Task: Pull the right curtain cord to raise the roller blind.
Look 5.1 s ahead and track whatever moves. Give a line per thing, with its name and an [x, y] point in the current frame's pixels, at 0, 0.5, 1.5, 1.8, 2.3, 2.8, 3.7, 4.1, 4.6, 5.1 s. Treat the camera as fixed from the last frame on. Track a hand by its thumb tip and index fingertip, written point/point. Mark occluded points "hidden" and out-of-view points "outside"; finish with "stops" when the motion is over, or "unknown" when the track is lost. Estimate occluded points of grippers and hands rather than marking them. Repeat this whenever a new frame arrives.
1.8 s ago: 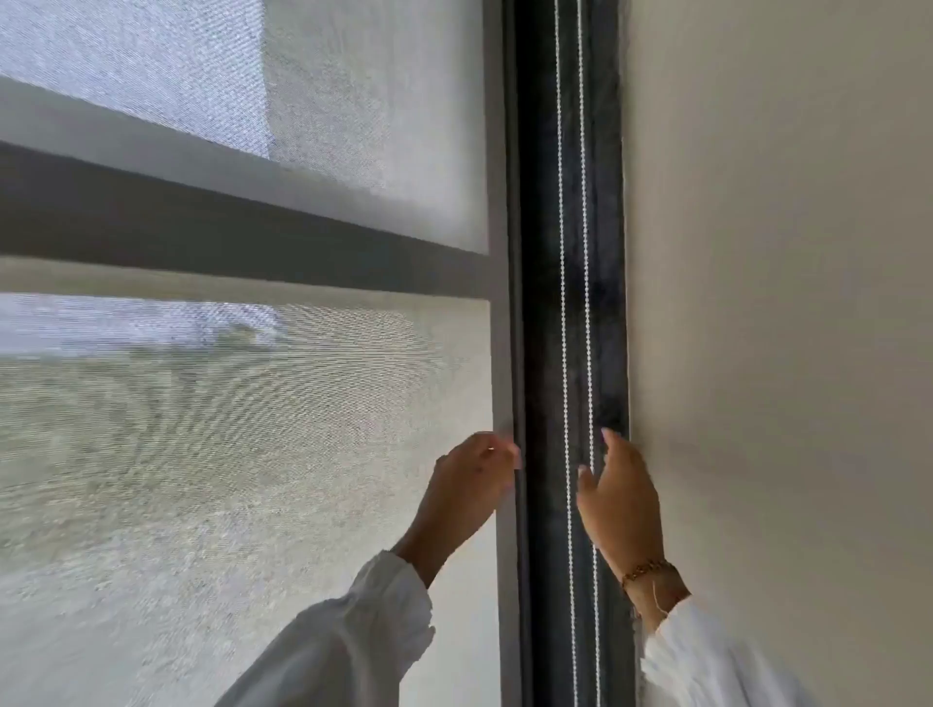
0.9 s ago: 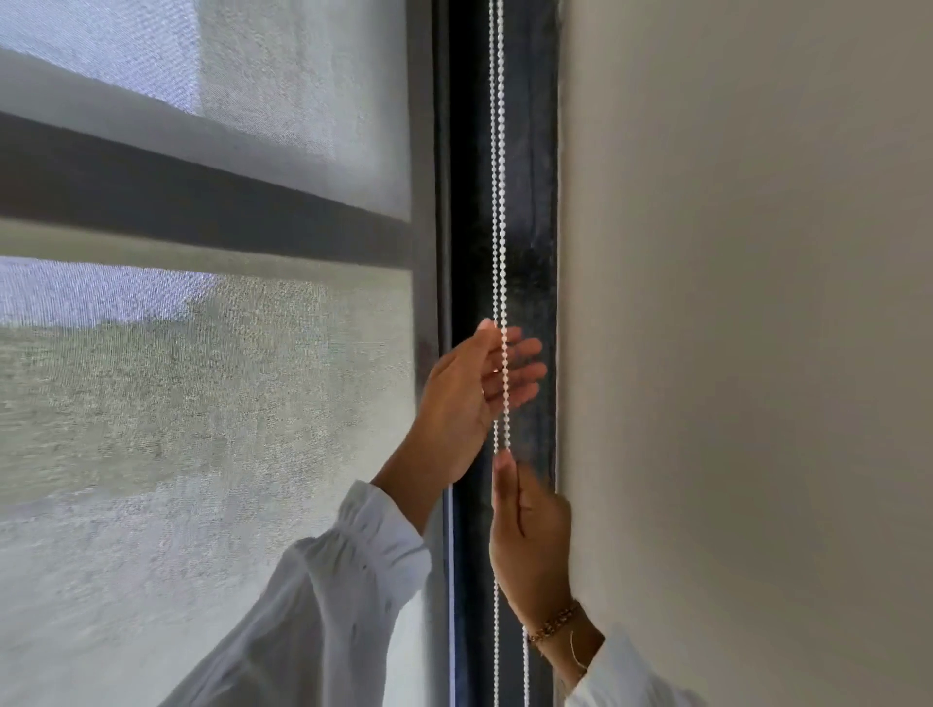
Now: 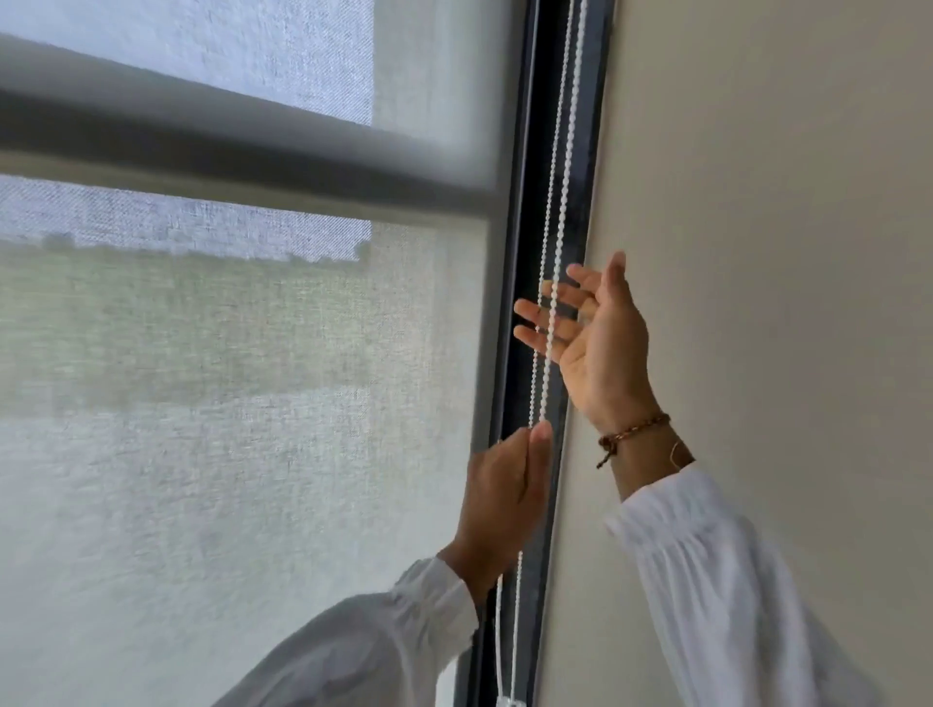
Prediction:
white beaded blind cord: [547, 372] [522, 370] [552, 323] [584, 165] [563, 297] [571, 258] [594, 282] [622, 208] [641, 145] [558, 356]
grey fabric roller blind: [248, 335] [218, 318] [248, 267] [251, 251] [250, 244] [270, 235] [317, 230] [301, 240] [286, 203] [280, 147]
left hand: [546, 420]/[533, 478] [463, 374]/[505, 394] [552, 429]/[538, 472] [506, 394]/[535, 438] [552, 122]/[593, 169] [572, 304]/[579, 357] [566, 191]/[607, 216] [612, 221]/[636, 283] [569, 423]/[578, 475] [557, 164]/[590, 209]
right hand: [615, 255]/[564, 263] [556, 198]/[534, 266] [595, 191]/[549, 230] [590, 172]/[570, 248] [507, 453]/[488, 505] [624, 293]/[553, 300] [576, 391]/[578, 454] [644, 324]/[597, 325] [637, 163]/[620, 227] [546, 385]/[537, 441]

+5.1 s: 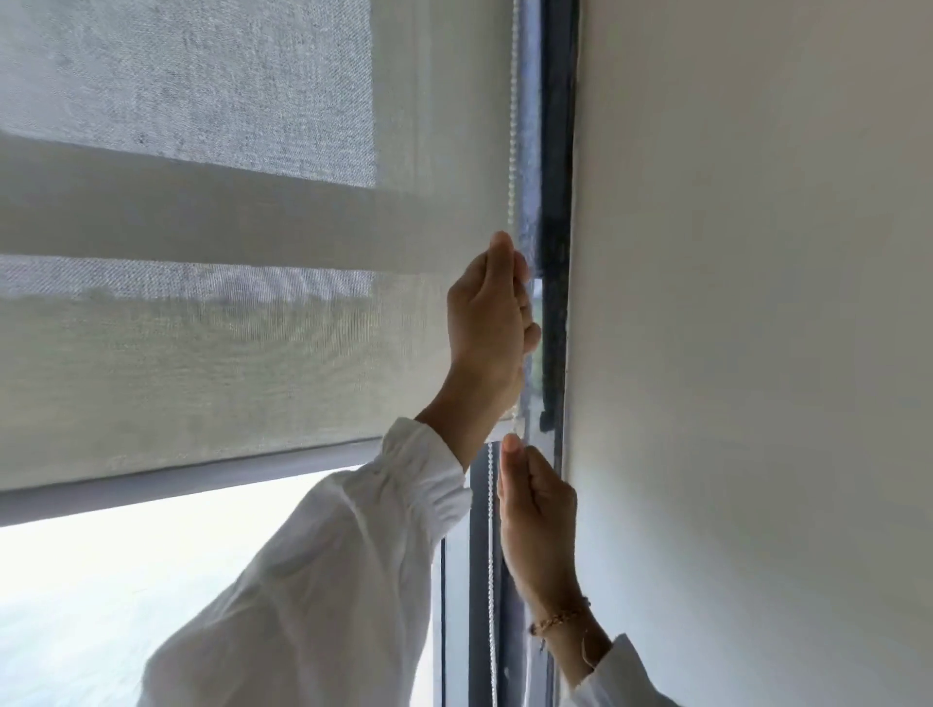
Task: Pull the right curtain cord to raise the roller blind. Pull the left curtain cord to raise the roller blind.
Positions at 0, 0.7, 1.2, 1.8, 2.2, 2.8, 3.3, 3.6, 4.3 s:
white beaded blind cord: [515, 415] [549, 389] [577, 284] [551, 350] [535, 277] [537, 302] [522, 298] [523, 195] hidden
grey fabric roller blind: [255, 241] [225, 186] [262, 151] [260, 120] [243, 66] [208, 31] [187, 34] [76, 2] [76, 2]
left hand: [503, 239]/[533, 279] [541, 462]/[535, 518] [504, 246]/[553, 256] [520, 162]/[543, 222] [531, 295]/[556, 362] [536, 337]/[547, 403] [517, 318]/[544, 364] [434, 339]/[446, 328] unknown
right hand: [508, 442]/[504, 497] [574, 195]/[548, 265] [579, 305]/[581, 366] [590, 372]/[549, 427] [604, 271]/[545, 298] [557, 112]/[515, 136] [531, 176]/[500, 174] [488, 188]/[520, 165] unknown

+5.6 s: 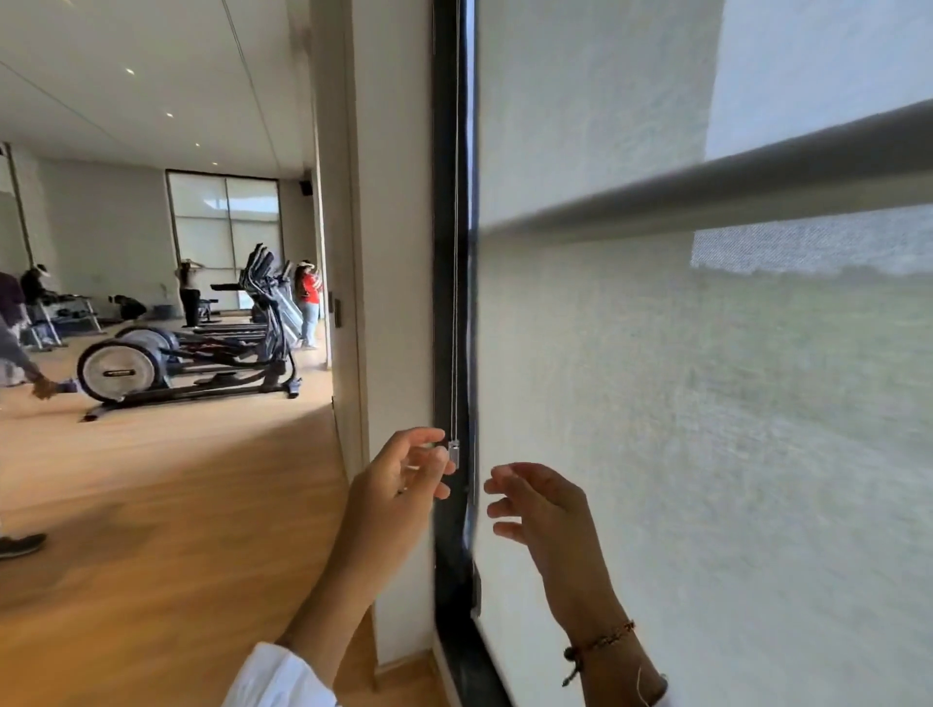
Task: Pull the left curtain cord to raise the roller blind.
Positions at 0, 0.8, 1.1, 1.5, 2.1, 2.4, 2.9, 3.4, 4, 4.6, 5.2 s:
white beaded blind cord: [455, 262] [455, 262] [455, 262] [545, 276] [564, 271] [566, 274] [557, 286] [539, 278] [545, 234] [548, 272] [565, 272]
grey fabric roller blind: [700, 350] [700, 350] [700, 350] [700, 350] [700, 350] [700, 350] [700, 350] [700, 350] [700, 350] [707, 314] [667, 276]
left hand: [444, 452]/[452, 438] [440, 318]/[443, 314] [450, 287]/[454, 281] [451, 269]/[459, 264] [424, 252]/[431, 251] [410, 247]/[416, 249] [373, 232]/[376, 234] [384, 252]/[391, 241] [367, 248]/[367, 259] [364, 270]/[355, 282] [383, 269]/[387, 258]
right hand: [497, 472]/[485, 480] [462, 325]/[459, 326] [458, 309]/[466, 307] [468, 276]/[460, 295] [427, 279]/[416, 298] [407, 278]/[395, 298] [362, 281]/[359, 302] [343, 276]/[333, 299] [369, 278]/[376, 292] [364, 244]/[368, 249] [330, 213]/[330, 227]

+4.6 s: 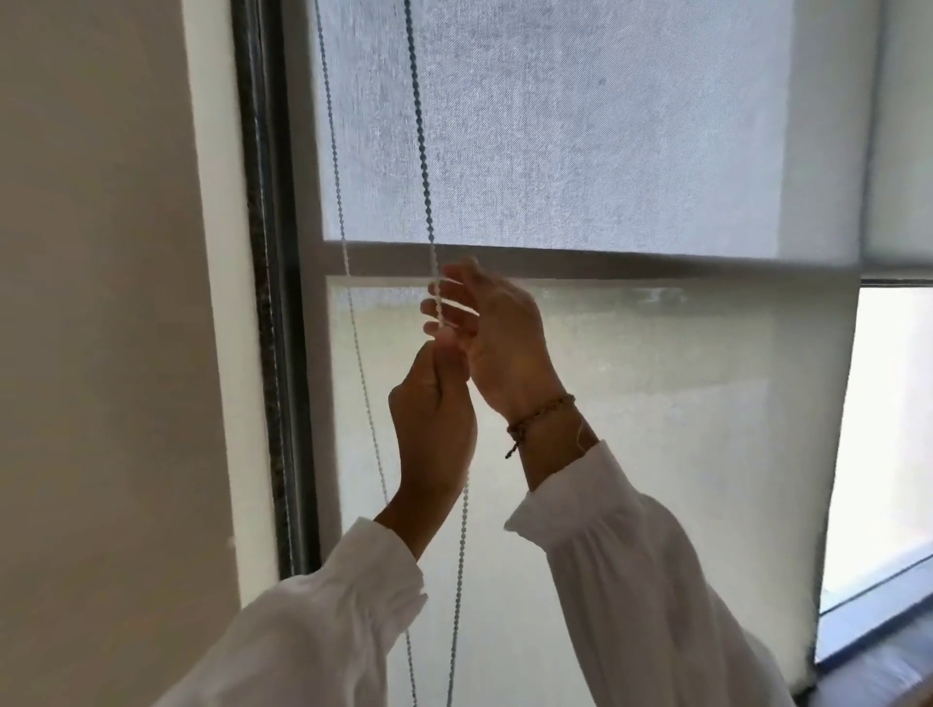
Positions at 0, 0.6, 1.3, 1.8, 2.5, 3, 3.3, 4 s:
white beaded blind cord: [440, 321] [479, 311] [492, 340] [479, 348] [371, 267] [387, 351] [347, 328] [345, 362]
grey fabric roller blind: [590, 343] [627, 318] [612, 309] [574, 323] [603, 320] [599, 313] [571, 309] [644, 283]
left hand: [446, 335]/[468, 375] [361, 330]/[333, 297] [489, 360]/[506, 392] [452, 515]/[470, 554] [390, 278]/[418, 321] [416, 417]/[443, 438] [314, 235]/[374, 219] [382, 427]/[394, 481]
right hand: [464, 261]/[438, 276] [487, 135]/[454, 179] [439, 207]/[437, 217] [475, 384]/[489, 453] [512, 281]/[441, 304] [412, 136]/[383, 215] [378, 347]/[348, 423] [366, 151]/[352, 182]

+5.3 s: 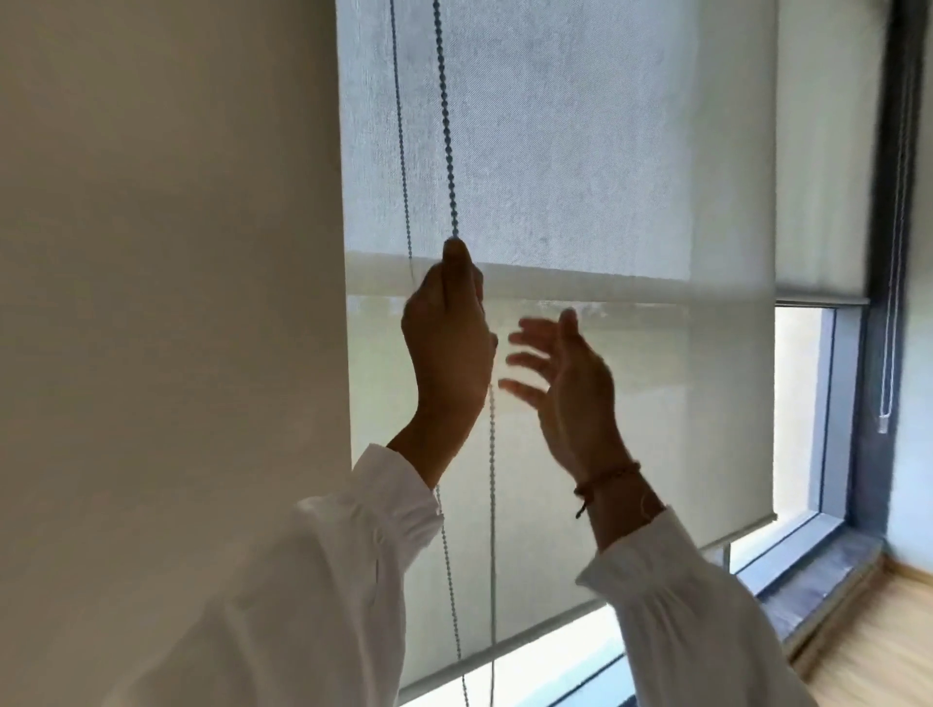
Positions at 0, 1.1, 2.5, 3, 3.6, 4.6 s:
white beaded blind cord: [488, 382] [470, 385] [470, 349] [472, 272] [477, 340] [461, 273]
grey fabric roller blind: [561, 292] [567, 258] [539, 229] [543, 206] [553, 186] [564, 142]
left hand: [451, 243]/[484, 301] [451, 215]/[493, 247] [449, 268]/[482, 285] [474, 286]/[490, 336] [460, 389]/[484, 436] [469, 295]/[476, 344]
right hand: [561, 313]/[512, 325] [471, 418]/[465, 468] [468, 386]/[472, 427] [513, 333]/[452, 355] [480, 217]/[458, 243] [515, 210]/[470, 229]

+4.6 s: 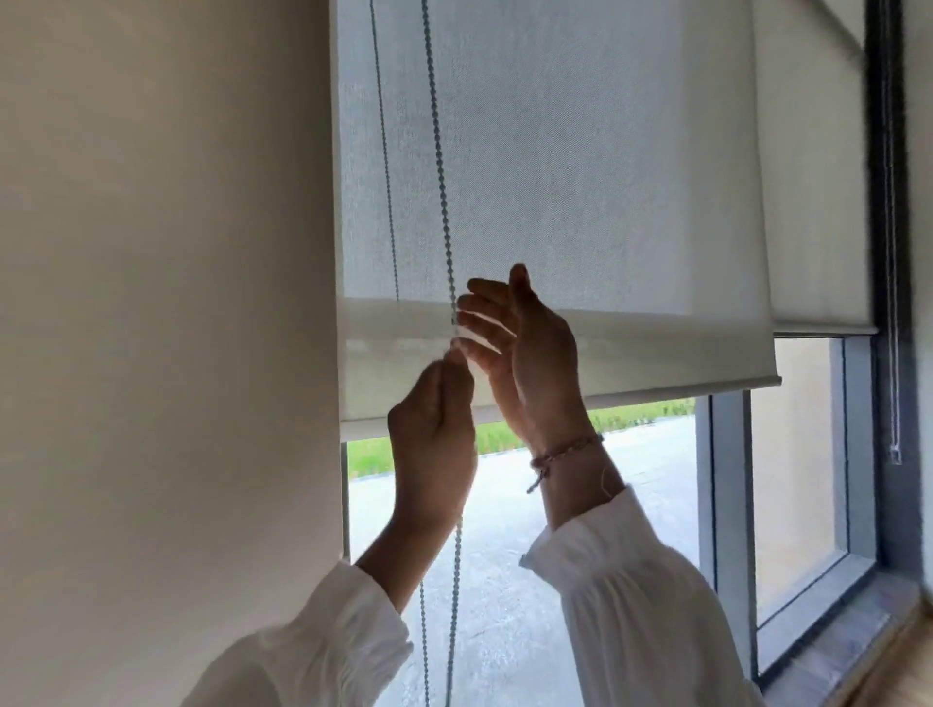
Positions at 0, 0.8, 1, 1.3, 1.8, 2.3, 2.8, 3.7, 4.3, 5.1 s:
white beaded blind cord: [455, 335] [467, 391] [495, 320] [489, 341] [423, 305] [408, 344] [446, 355] [455, 334] [494, 351] [483, 230]
grey fabric roller blind: [554, 207] [568, 172] [568, 164] [570, 154] [559, 159] [549, 154] [546, 157] [541, 151] [557, 147] [563, 138]
left hand: [463, 357]/[471, 408] [399, 267]/[461, 292] [459, 193]/[502, 217] [457, 175]/[504, 194] [420, 314]/[444, 361] [407, 358]/[427, 414] [415, 359]/[414, 344] [456, 348]/[478, 376] [488, 381]/[513, 415] [469, 428]/[484, 442]
right hand: [509, 269]/[464, 289] [480, 253]/[467, 324] [491, 340]/[497, 406] [488, 364]/[487, 434] [503, 331]/[477, 342] [421, 235]/[403, 246] [444, 229]/[412, 226] [538, 304]/[551, 275] [482, 228]/[454, 242] [492, 248]/[458, 261]

